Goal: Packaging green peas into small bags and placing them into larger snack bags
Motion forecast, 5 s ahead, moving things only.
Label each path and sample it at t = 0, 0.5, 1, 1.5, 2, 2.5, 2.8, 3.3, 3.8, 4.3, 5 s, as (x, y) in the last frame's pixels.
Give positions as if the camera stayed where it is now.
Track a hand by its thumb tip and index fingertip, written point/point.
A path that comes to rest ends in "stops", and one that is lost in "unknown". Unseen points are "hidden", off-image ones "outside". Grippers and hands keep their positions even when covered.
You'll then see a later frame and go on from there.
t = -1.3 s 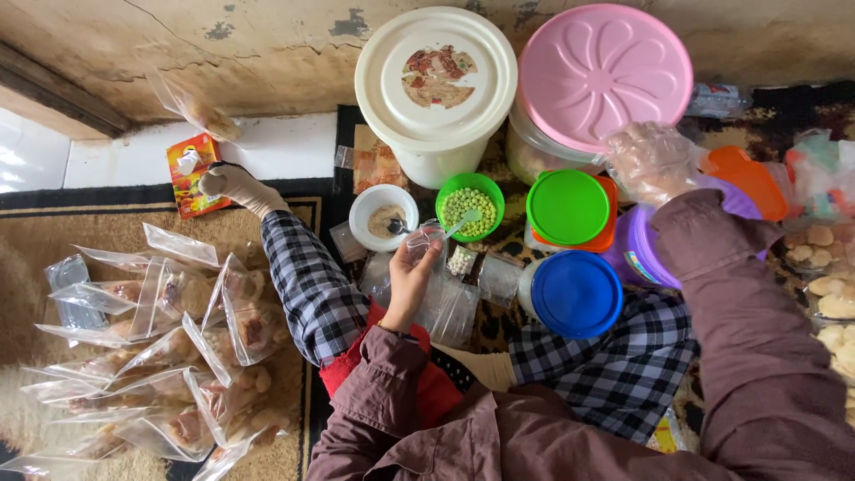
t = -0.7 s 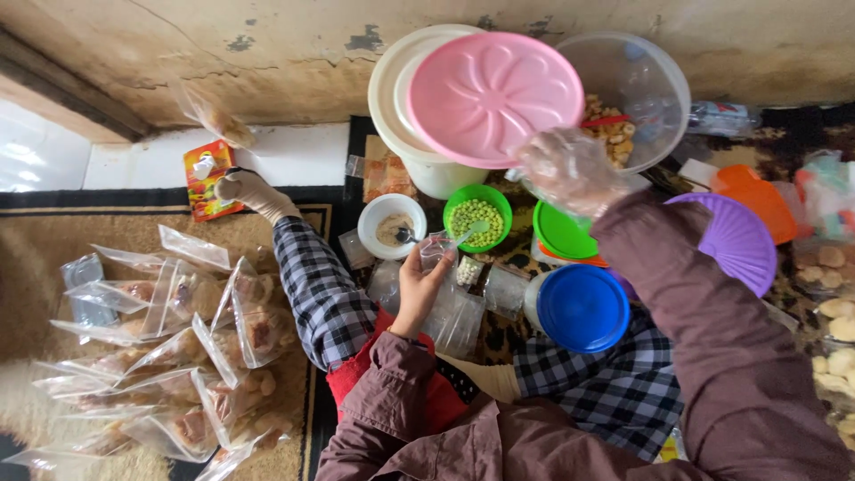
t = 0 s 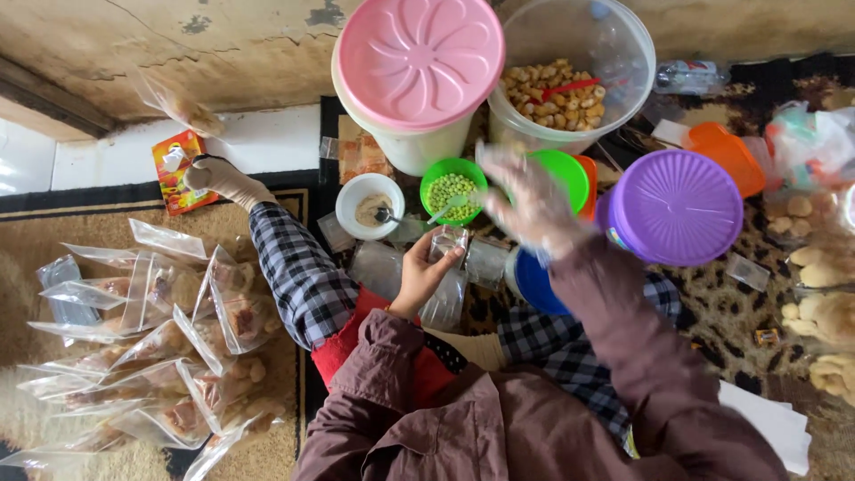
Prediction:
pink round lid: (419, 57) (443, 59) (586, 68) (570, 57) (570, 57) (570, 57) (570, 57) (569, 67) (578, 122) (597, 97) (413, 60)
cream bucket lid with torn label: (409, 61) (409, 61) (409, 61) (409, 61) (409, 61) (407, 49) (409, 70) (396, 84) (396, 84) (396, 84) hidden
small clear zip bag: (449, 243) (419, 238) (423, 232) (380, 216) (345, 167) (349, 176) (349, 177) (363, 177) (328, 185) (322, 173) (348, 169)
left hand: (467, 253)/(450, 229) (437, 239)/(423, 222) (434, 238)/(427, 221) (404, 220)/(381, 191) (373, 170)/(331, 144) (369, 176)/(333, 156) (371, 178)/(329, 157) (384, 176)/(349, 156) (342, 182)/(314, 168) (338, 179)/(308, 162) (362, 170)/(338, 152)
right hand: (482, 196)/(475, 161) (484, 118)/(481, 113) (632, 140)/(619, 148) (537, 153)/(526, 110) (431, 132)/(432, 121) (448, 87)/(440, 73) (440, 119)/(431, 101) (547, 145)/(552, 114) (586, 133)/(598, 123) (613, 105)/(618, 104) (458, 93)/(464, 71)

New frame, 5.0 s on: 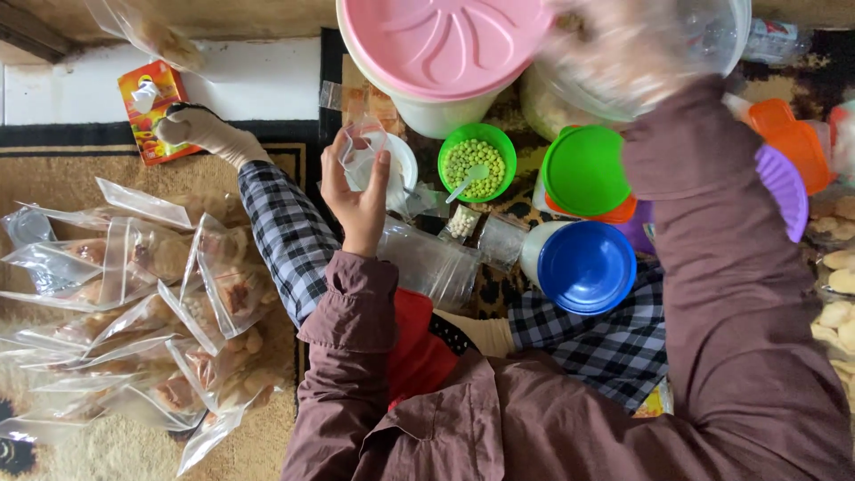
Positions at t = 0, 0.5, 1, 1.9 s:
small clear zip bag: (362, 150) (392, 142) (412, 152) (621, 18)
handful of golden fried snacks: hidden hidden (597, 111) (670, 44)
left hand: (379, 152)/(349, 128) (410, 142)/(379, 114) (429, 158)/(401, 124) (622, 44)/outside
right hand: (505, 57)/(514, 25) (561, 107)/(559, 65) (569, 114)/(571, 108) (665, 46)/(679, 5)

